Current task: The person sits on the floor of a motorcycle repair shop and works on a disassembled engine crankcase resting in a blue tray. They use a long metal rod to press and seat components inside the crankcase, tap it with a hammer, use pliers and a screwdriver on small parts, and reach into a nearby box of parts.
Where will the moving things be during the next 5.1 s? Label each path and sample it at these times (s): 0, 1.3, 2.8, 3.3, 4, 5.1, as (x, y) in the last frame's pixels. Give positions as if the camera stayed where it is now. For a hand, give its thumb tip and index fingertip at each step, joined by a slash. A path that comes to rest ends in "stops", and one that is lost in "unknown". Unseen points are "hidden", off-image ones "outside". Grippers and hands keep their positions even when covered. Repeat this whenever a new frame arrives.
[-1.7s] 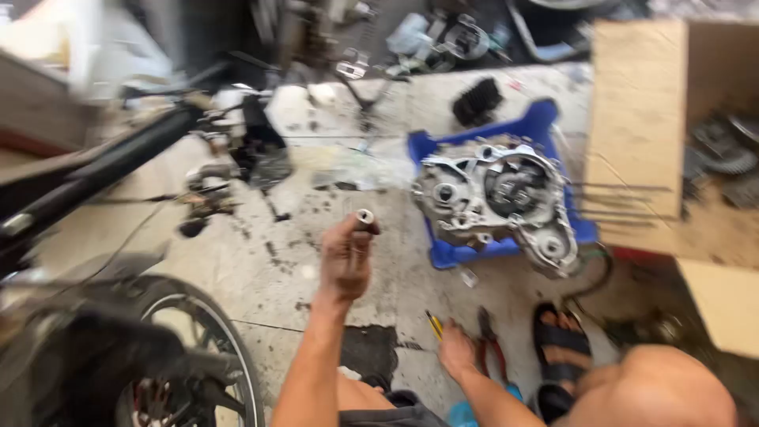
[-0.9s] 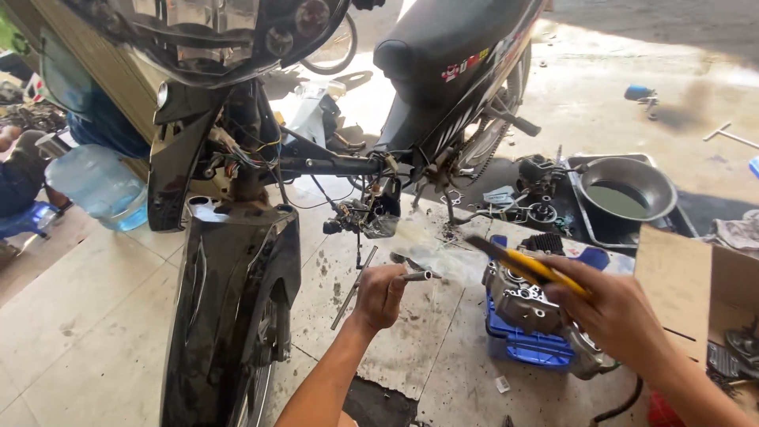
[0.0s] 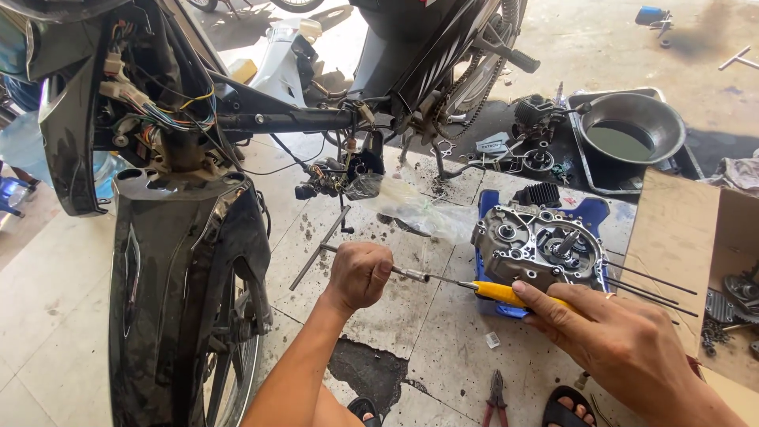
metal T-handle socket wrench: (353, 257) (357, 254) (499, 201) (534, 173) (531, 172) (530, 182)
yellow utility knife: (510, 295) (521, 307) (431, 378) stops
left hand: (389, 256)/(380, 275) (392, 254)/(379, 272) (424, 229)/(442, 227) (514, 231)/(516, 213) (512, 219)/(514, 213) (522, 227)/(519, 210)
right hand: (541, 322)/(519, 288) (536, 315)/(517, 302) (542, 191)/(537, 177) (525, 177)/(525, 162) (525, 170)/(521, 159) (513, 184)/(527, 174)

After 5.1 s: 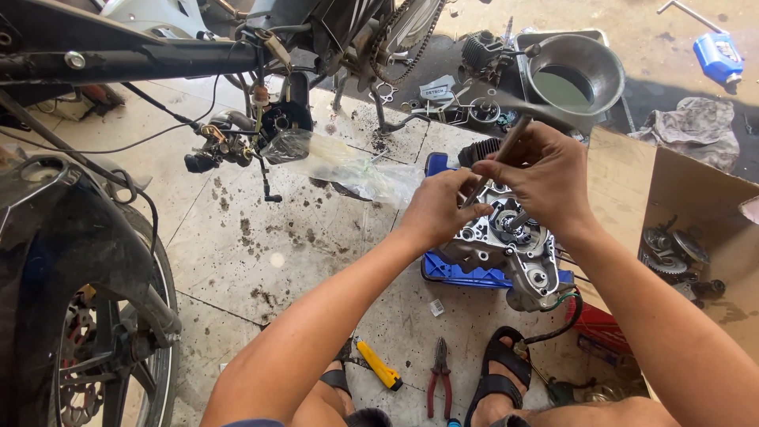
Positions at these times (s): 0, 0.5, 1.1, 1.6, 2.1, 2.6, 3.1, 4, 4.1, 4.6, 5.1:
metal T-handle socket wrench: (498, 157) (487, 164) (504, 149) (508, 145) (503, 167) (504, 170) (469, 127) (472, 141) (477, 134) (461, 126) (480, 122)
left hand: (484, 209)/(480, 187) (480, 204)/(474, 188) (503, 193)/(488, 199) (508, 179)/(500, 208) (506, 182)/(483, 219) (508, 185)/(498, 220) (470, 159)/(467, 180) (459, 189)/(452, 182) (453, 183)/(460, 165) (449, 174)/(448, 171) (490, 154)/(492, 161)
right hand: (481, 162)/(499, 149) (464, 158)/(478, 160) (472, 189)/(481, 157) (553, 126)/(569, 60) (502, 154)/(496, 127) (505, 103)/(517, 138) (454, 114)/(449, 106) (445, 136)/(455, 127) (457, 128)/(458, 123) (456, 117)/(451, 89) (497, 120)/(483, 29)

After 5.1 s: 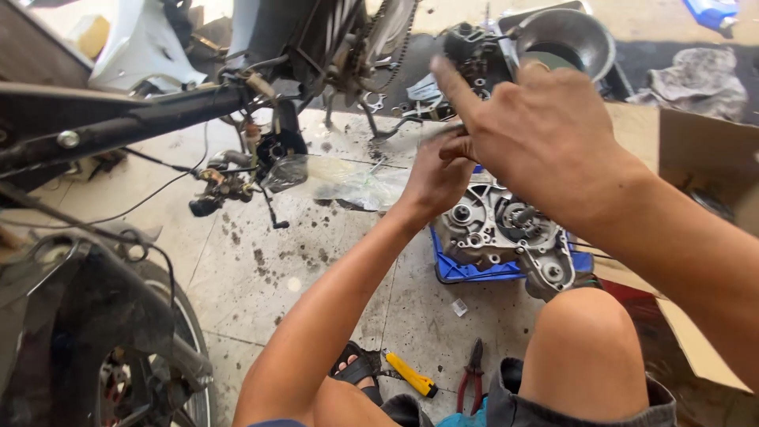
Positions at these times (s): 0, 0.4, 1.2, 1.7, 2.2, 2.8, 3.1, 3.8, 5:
metal T-handle socket wrench: (457, 130) (450, 117) (448, 154) (452, 156) (454, 158) (455, 138) (463, 150) (453, 157) (548, 176)
left hand: (473, 158)/(476, 164) (471, 133)/(474, 146) (462, 153)/(460, 164) (467, 149)/(465, 165) (471, 148)/(468, 174) (464, 146)/(457, 169) (479, 153)/(465, 182) (470, 160)/(455, 196) (579, 190)/(568, 222)
right hand: (471, 129)/(442, 43) (441, 142)/(455, 42) (410, 141)/(401, 62) (394, 201)/(367, 140) (424, 147)/(437, 55) (450, 167)/(414, 105) (482, 125)/(438, 112) (462, 131)/(447, 125) (550, 200)/(567, 158)

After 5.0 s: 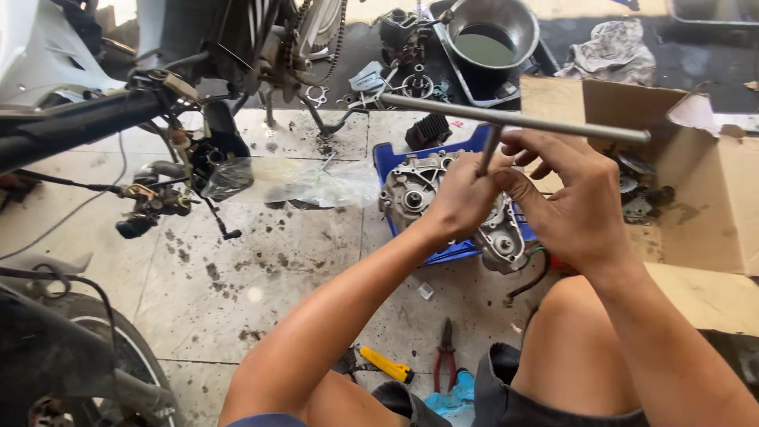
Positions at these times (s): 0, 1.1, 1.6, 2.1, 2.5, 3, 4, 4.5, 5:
metal T-handle socket wrench: (489, 152) (520, 165) (517, 169) (521, 170) (514, 173) (504, 154) (511, 162) stops
left hand: (520, 162)/(515, 194) (516, 186)/(508, 184) (508, 217)/(501, 191) (500, 208)/(505, 200) (488, 209)/(486, 212) (517, 179)/(506, 187) (528, 224)/(531, 219) (532, 177)/(544, 162) (531, 166)/(524, 172)
right hand: (491, 177)/(501, 132) (508, 173)/(509, 163) (499, 177)/(515, 142) (484, 179)/(511, 115) (472, 189)/(493, 166) (668, 116)/(682, 88) (503, 190)/(437, 134) (504, 286)/(459, 185) (483, 369)/(497, 354)

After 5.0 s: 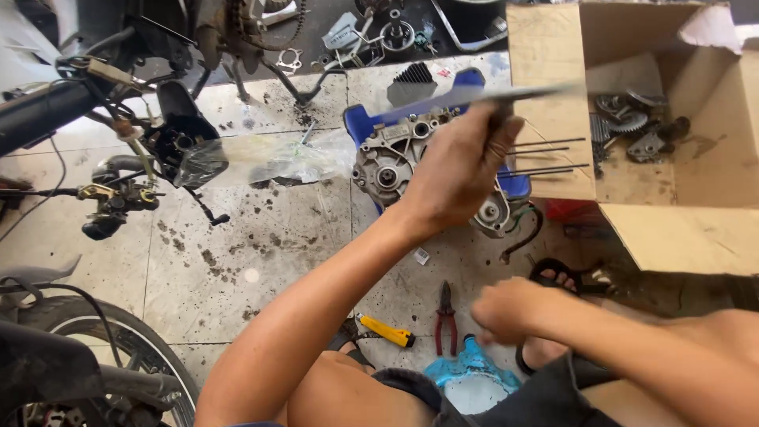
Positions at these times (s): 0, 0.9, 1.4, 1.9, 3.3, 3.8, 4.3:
metal T-handle socket wrench: (497, 121) (507, 125) (524, 139) (526, 138) (497, 154) (483, 152) (486, 181)
red-handled pliers: (446, 316) (670, 291) (673, 157) (604, 145) (418, 318) stops
left hand: (517, 124)/(513, 131) (518, 138)/(524, 126) (545, 156)/(518, 162) (540, 157)/(521, 169) (542, 178)/(500, 92) (472, 96)/(536, 169) (487, 133)/(490, 199)
right hand: (487, 342)/(502, 326) (664, 340)/(635, 307) (653, 178)/(702, 147) (643, 200)/(648, 168) (506, 106)/(459, 79) (566, 202)/(582, 177) (531, 70)/(469, 47)

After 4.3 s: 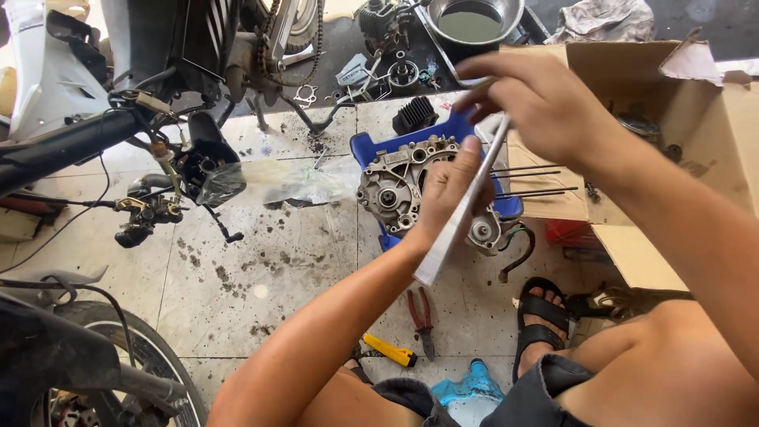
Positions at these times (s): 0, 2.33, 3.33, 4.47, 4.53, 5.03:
metal T-handle socket wrench: (474, 190) hidden (545, 208) (541, 224) (555, 222) (566, 227)
left hand: (474, 148)/(479, 206) (496, 160)/(498, 209) (520, 192)/(518, 189) (535, 229)/(502, 166) (526, 232)/(523, 191) (526, 182)/(533, 221)
right hand: (506, 95)/(456, 77) (480, 205)/(466, 188) (392, 239)/(366, 220) (405, 287)/(368, 248) (408, 221)/(385, 189) (421, 240)/(379, 200)

